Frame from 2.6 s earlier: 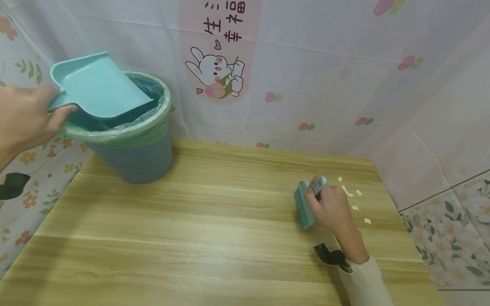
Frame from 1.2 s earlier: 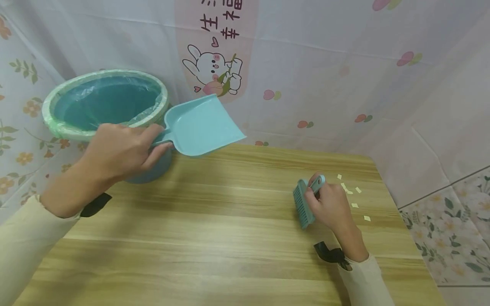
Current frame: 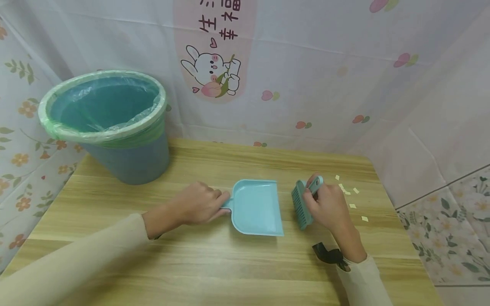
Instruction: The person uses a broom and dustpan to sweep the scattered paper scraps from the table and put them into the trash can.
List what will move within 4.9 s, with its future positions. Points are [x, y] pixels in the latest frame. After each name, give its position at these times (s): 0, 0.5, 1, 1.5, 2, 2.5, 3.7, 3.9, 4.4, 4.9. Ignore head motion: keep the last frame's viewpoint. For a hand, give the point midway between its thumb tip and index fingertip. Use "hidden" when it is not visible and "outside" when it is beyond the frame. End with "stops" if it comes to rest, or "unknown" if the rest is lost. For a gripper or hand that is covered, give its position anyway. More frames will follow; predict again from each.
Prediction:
small teal hand broom: [304, 201] [304, 201] [304, 201] [304, 201] [303, 200] [303, 201] [317, 199] [339, 194] [363, 171] [341, 181]
right hand: [313, 192] [313, 191] [312, 192] [312, 192] [312, 191] [311, 191] [327, 189] [348, 183] [370, 166] [348, 183]

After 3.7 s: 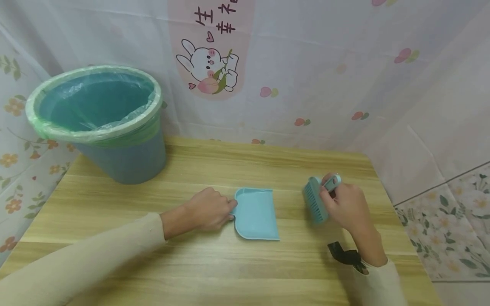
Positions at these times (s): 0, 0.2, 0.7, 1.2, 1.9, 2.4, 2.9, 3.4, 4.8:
small teal hand broom: [317, 197] [339, 192] [362, 169] [340, 179] [325, 195] [368, 192] [352, 199] [315, 194] [310, 200]
yellow paper scraps: [349, 193] [349, 193] [349, 193] [345, 199] [320, 207] [324, 208] [324, 209] [312, 206] [297, 216]
right hand: [327, 187] [348, 181] [369, 164] [347, 180] [336, 194] [377, 195] [358, 194] [319, 194] [320, 203]

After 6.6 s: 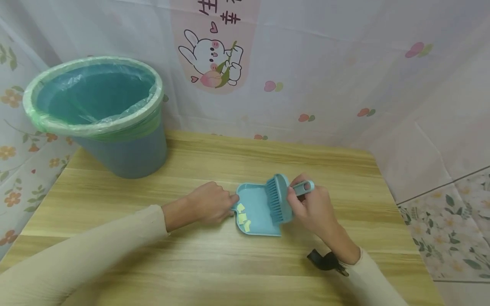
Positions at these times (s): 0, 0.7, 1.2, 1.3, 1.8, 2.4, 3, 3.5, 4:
light blue dustpan: [256, 209] [257, 209] [257, 209] [257, 209] [258, 209] [258, 210] [256, 200] [250, 184] hidden
small teal hand broom: [282, 197] [286, 203] [286, 197] [292, 198] [296, 202] [296, 203] [296, 203] [295, 204] hidden
yellow paper scraps: [243, 219] [243, 219] [243, 219] [243, 219] [243, 219] [243, 217] [240, 208] [232, 194] hidden
left hand: [232, 210] [232, 210] [232, 210] [232, 210] [232, 209] [233, 209] [230, 198] [218, 185] unknown
right hand: [295, 191] [292, 194] [296, 189] [301, 189] [304, 193] stops

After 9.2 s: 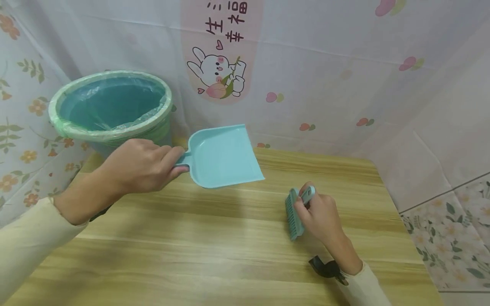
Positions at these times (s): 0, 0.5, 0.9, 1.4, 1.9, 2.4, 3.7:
light blue dustpan: [222, 156] [242, 184] [245, 196] [251, 208] [254, 212] [254, 212] hidden
left hand: [181, 165] [208, 187] [216, 196] [226, 206] [229, 211] [229, 211] unknown

